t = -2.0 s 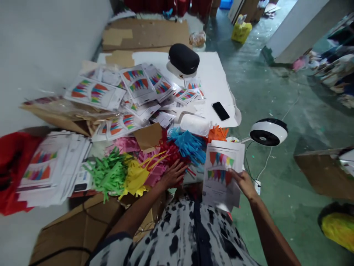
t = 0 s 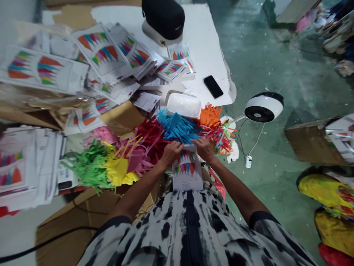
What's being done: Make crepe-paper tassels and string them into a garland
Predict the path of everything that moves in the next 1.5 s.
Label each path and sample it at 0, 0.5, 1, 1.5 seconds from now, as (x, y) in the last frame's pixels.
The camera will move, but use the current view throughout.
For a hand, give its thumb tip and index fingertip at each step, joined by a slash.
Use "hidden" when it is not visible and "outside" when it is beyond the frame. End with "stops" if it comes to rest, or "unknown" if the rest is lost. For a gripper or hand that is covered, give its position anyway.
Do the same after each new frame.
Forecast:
left hand: (180, 149)/(184, 146) (185, 158)/(187, 149) (184, 142)/(184, 144) (186, 143)/(187, 144)
right hand: (196, 145)/(190, 142) (192, 156)/(190, 147) (194, 139)/(193, 140) (193, 142)/(191, 143)

